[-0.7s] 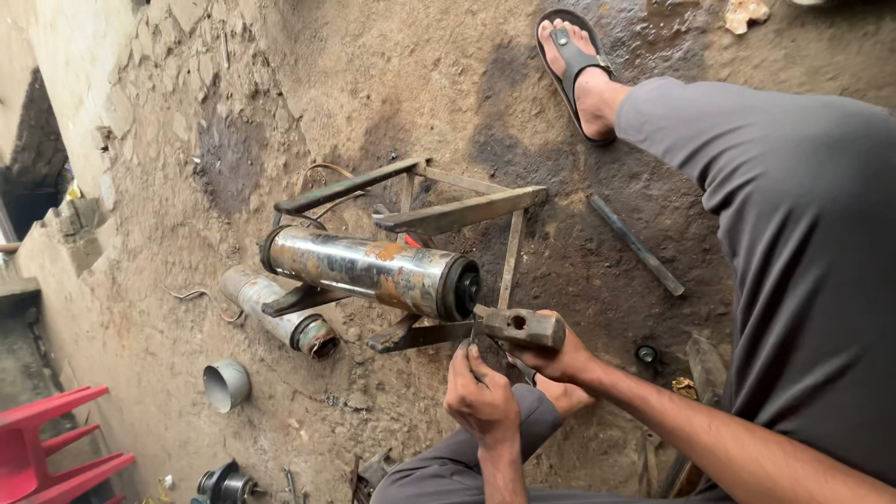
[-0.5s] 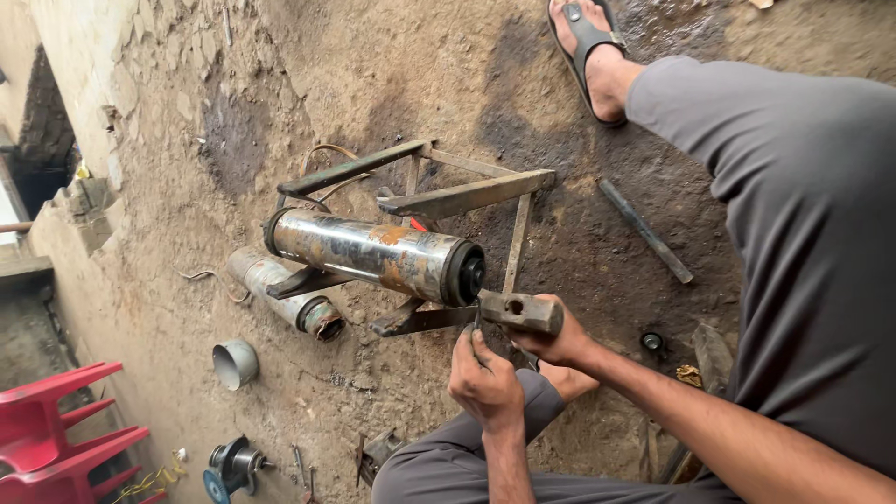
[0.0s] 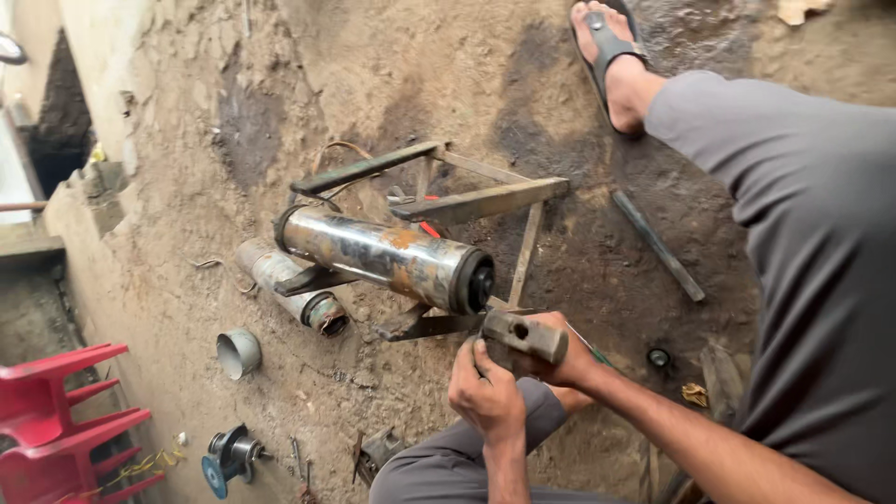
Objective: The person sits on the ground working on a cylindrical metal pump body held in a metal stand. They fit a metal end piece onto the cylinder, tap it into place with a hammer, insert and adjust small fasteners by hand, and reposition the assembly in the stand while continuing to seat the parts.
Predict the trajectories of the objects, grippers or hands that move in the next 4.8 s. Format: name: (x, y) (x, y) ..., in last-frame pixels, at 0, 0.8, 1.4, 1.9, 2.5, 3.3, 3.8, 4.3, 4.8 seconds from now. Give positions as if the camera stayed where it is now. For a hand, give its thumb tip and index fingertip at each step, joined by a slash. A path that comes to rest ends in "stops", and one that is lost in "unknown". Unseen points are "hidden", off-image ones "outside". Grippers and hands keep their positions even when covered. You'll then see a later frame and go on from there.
heavy hammer with dark metal handle: (525, 336) (548, 321) (541, 317) (540, 307) (543, 309) (555, 307) (550, 310) (553, 307) (552, 302)
thin metal punch: (480, 332) (485, 327) (485, 326) (487, 325) (487, 322) (493, 316) (494, 319) (495, 320) (490, 311)
left hand: (480, 344)/(476, 339) (478, 340)/(493, 337) (474, 338)/(495, 342) (476, 335)/(493, 347) (477, 333)/(496, 342) (478, 329)/(501, 346) (479, 330)/(505, 341) (479, 332)/(506, 348) (482, 326)/(508, 339)
right hand: (515, 354)/(515, 342) (527, 336)/(524, 323) (523, 347)/(522, 335) (518, 333)/(511, 330) (522, 335)/(532, 347) (533, 331)/(529, 329) (534, 333)/(531, 326) (533, 330)/(533, 328) (534, 326)/(528, 313)

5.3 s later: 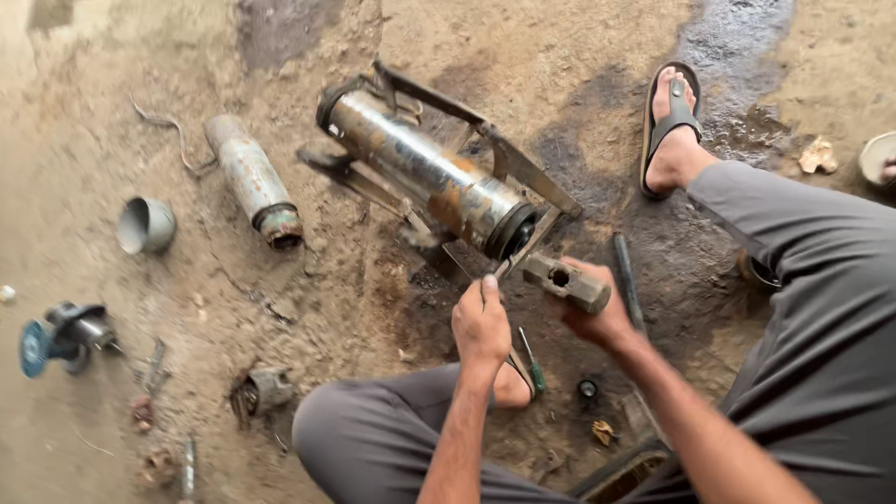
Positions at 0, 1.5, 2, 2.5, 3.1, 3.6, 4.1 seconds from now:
heavy hammer with dark metal handle: (566, 283) (568, 290) (555, 280) (564, 301) (540, 355) (535, 333) (555, 292)
thin metal punch: (500, 270) (506, 261) (508, 263) (507, 261) (509, 261) (488, 267) (458, 268)
left hand: (488, 277)/(497, 297) (498, 269)/(510, 287) (499, 270)/(509, 287) (500, 271)/(507, 286) (510, 263)/(505, 285) (496, 267)/(492, 282) (468, 279)/(459, 258)
right hand: (546, 294)/(550, 277) (608, 269)/(595, 267) (600, 270)/(589, 266) (613, 292)/(586, 283) (566, 368)/(568, 354) (566, 348)/(564, 337) (546, 315)/(551, 300)

